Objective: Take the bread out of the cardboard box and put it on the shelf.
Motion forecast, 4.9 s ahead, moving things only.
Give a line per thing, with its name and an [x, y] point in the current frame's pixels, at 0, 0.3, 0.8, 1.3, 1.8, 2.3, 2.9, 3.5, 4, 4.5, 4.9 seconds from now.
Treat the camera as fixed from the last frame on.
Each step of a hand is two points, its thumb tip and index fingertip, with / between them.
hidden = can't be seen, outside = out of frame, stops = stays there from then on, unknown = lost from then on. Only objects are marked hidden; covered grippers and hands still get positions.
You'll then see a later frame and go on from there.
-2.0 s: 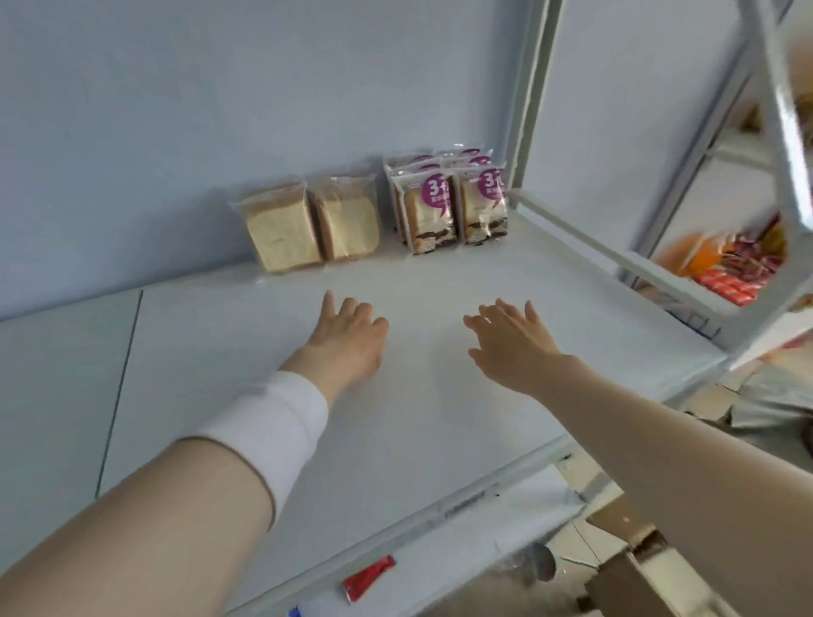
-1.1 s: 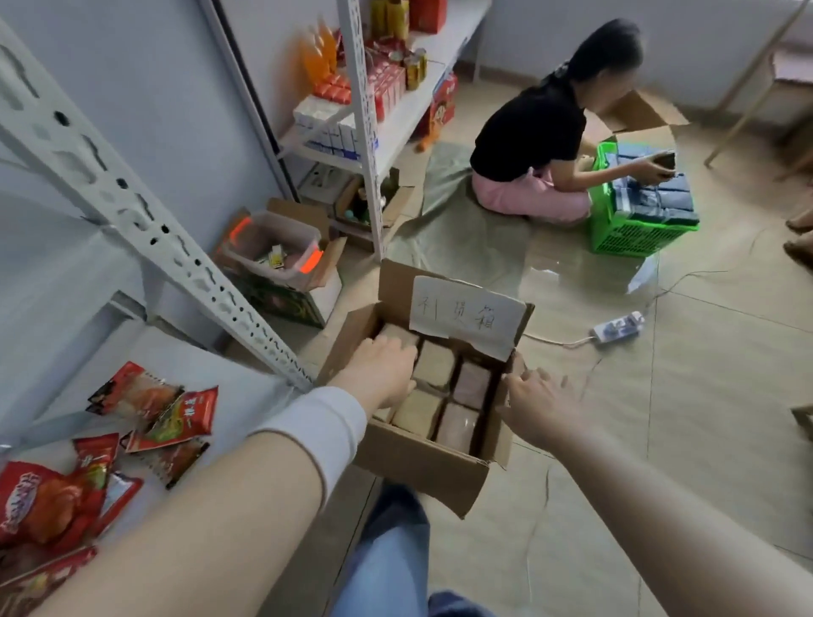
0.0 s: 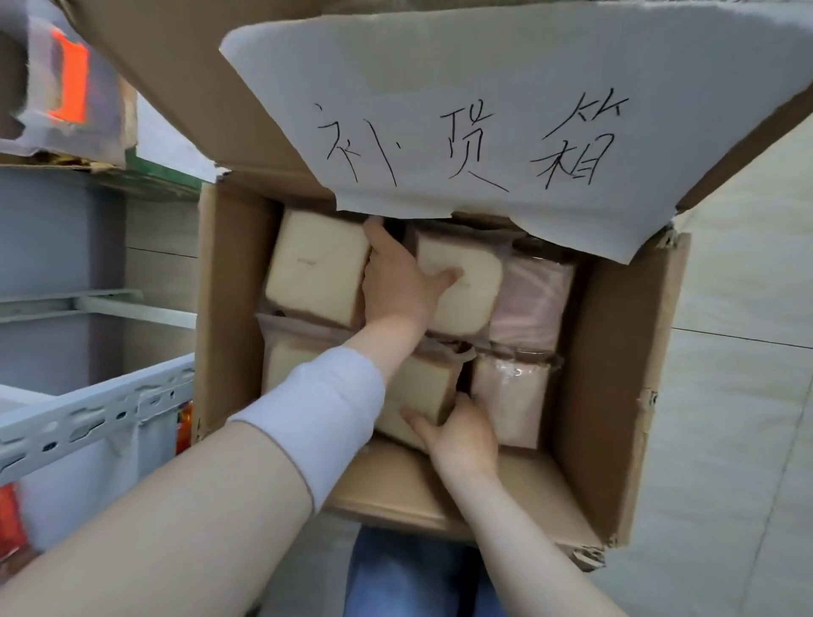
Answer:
wrapped white bread slice: [459, 284] [475, 298] hidden hidden hidden hidden hidden hidden hidden hidden hidden
wrapped white bread slice: [417, 397] [439, 416] outside hidden hidden hidden hidden hidden hidden hidden hidden
left hand: [457, 266]/[382, 219] [475, 301]/[436, 288] unknown
right hand: [405, 402]/[446, 397] [433, 447]/[464, 422] outside unknown

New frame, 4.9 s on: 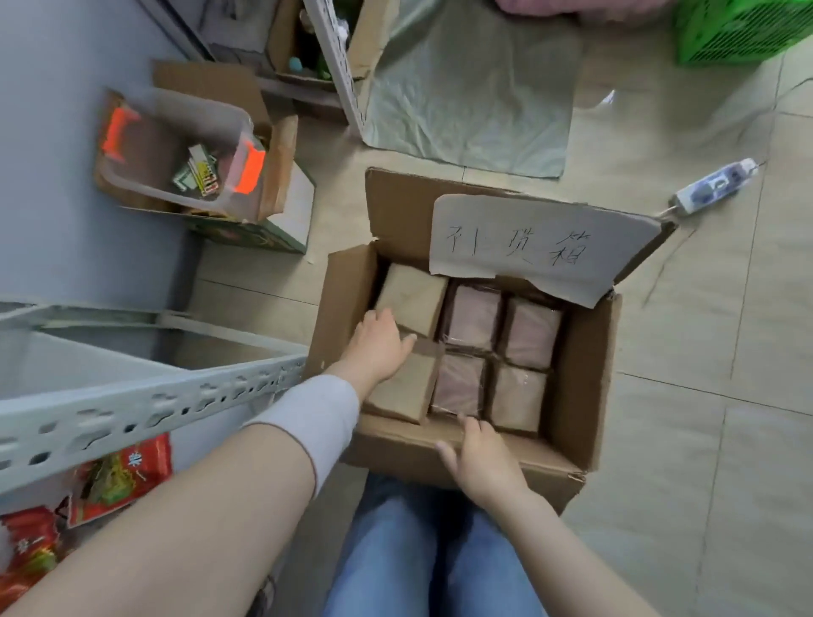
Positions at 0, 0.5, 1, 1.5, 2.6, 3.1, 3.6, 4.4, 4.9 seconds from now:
wrapped white bread slice: [412, 299] [416, 299] [367, 323] hidden hidden hidden hidden hidden hidden
wrapped white bread slice: [404, 385] [405, 381] [506, 426] outside hidden hidden hidden hidden hidden
left hand: [412, 333]/[387, 302] [412, 298]/[377, 266] [366, 325]/[330, 301] unknown
right hand: [436, 435]/[461, 408] [397, 394]/[419, 391] [501, 450]/[517, 440] outside unknown

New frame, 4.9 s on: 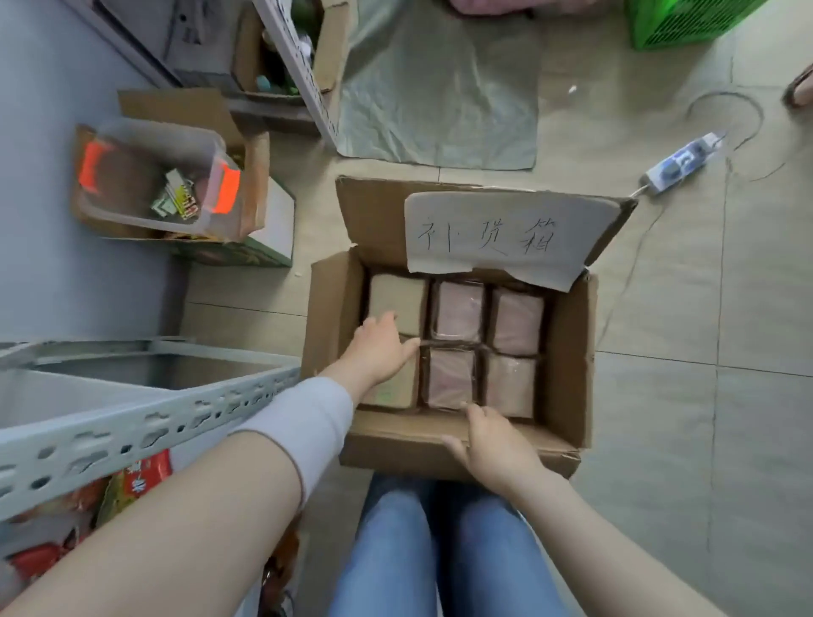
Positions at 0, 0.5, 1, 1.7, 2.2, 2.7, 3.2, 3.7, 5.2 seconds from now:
wrapped white bread slice: [398, 303] [404, 305] [380, 321] hidden hidden hidden hidden hidden hidden
wrapped white bread slice with green sachet: [395, 384] [391, 379] [483, 387] hidden hidden hidden hidden hidden hidden
left hand: [416, 337]/[389, 311] [407, 305]/[365, 278] [385, 319]/[357, 306] unknown
right hand: [441, 433]/[462, 401] [384, 391]/[414, 390] [487, 413]/[512, 412] unknown

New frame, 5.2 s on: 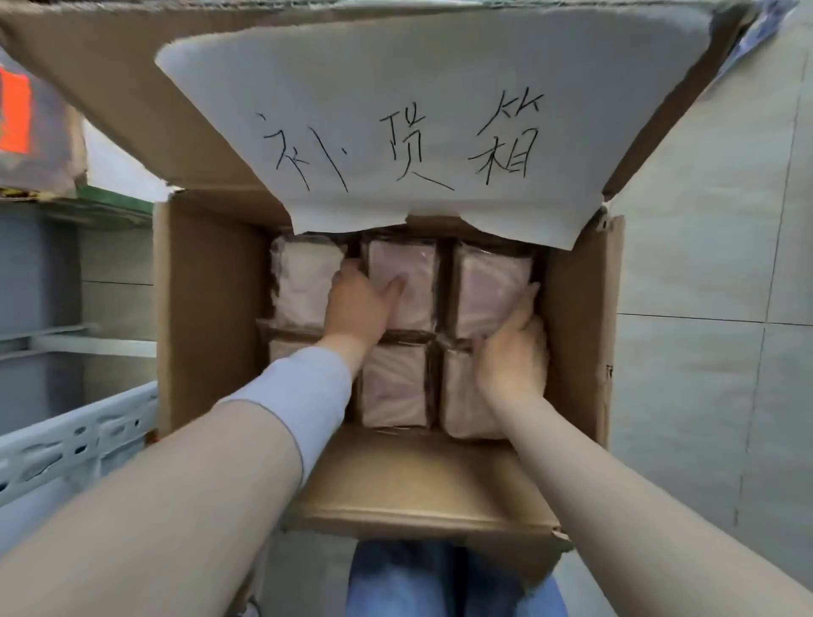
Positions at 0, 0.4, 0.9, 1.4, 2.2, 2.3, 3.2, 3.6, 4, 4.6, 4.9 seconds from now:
wrapped purple swirl bread slice: [403, 282] [398, 286] [323, 377] hidden hidden hidden hidden hidden hidden hidden hidden
wrapped purple swirl bread slice: [490, 293] [471, 292] [542, 373] hidden hidden hidden hidden hidden hidden hidden hidden
left hand: [402, 276]/[357, 264] [393, 276]/[363, 272] [283, 337]/[290, 347] unknown
right hand: [495, 326]/[544, 285] [454, 324]/[510, 306] [514, 355]/[553, 357] unknown

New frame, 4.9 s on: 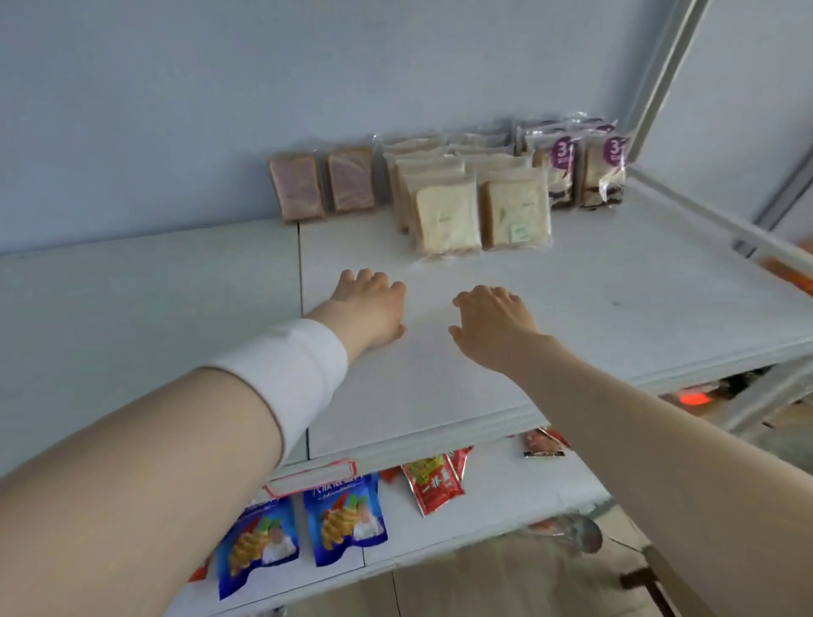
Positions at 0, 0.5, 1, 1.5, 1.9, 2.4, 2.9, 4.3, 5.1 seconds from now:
wrapped purple swirl bread slice: [786, 603] [786, 603] [786, 603] [786, 603] [797, 615] outside outside [295, 203] [297, 196]
wrapped purple swirl bread slice: outside outside outside outside outside outside outside [356, 193] [356, 183]
left hand: [402, 318]/[393, 287] outside outside [798, 616]/[768, 572] outside/[773, 585] outside outside [282, 194]/[268, 192] [277, 194]/[238, 193]
right hand: [449, 321]/[457, 297] outside outside outside outside outside outside [357, 202]/[382, 186] [352, 213]/[366, 171]

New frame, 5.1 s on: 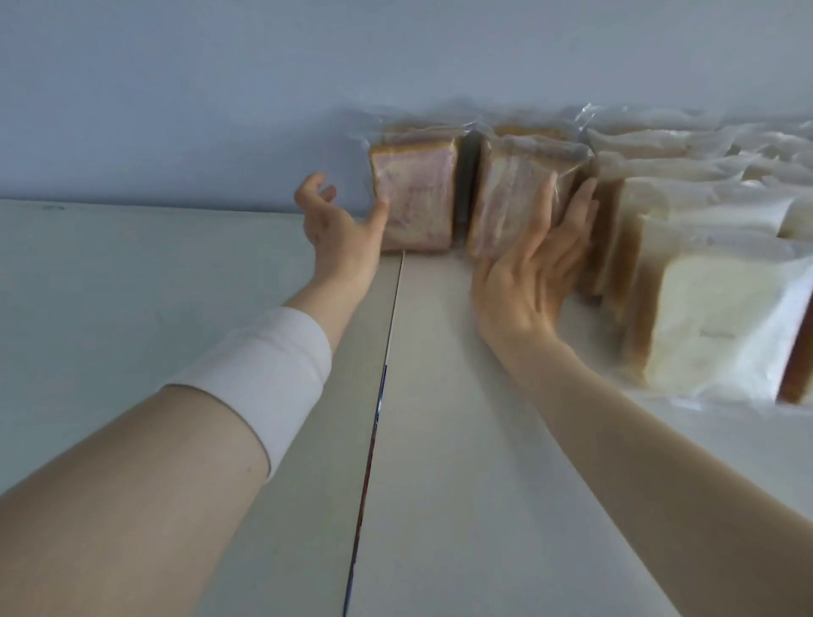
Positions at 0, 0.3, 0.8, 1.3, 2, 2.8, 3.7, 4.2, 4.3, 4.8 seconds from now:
wrapped purple swirl bread slice: outside outside outside outside outside outside hidden hidden outside [399, 271]
wrapped purple swirl bread slice: outside outside outside outside outside outside hidden outside outside [531, 278]
left hand: [383, 193]/[324, 178] [421, 340]/[420, 273] outside unknown
right hand: [499, 251]/[550, 181] [494, 348]/[512, 273] outside unknown

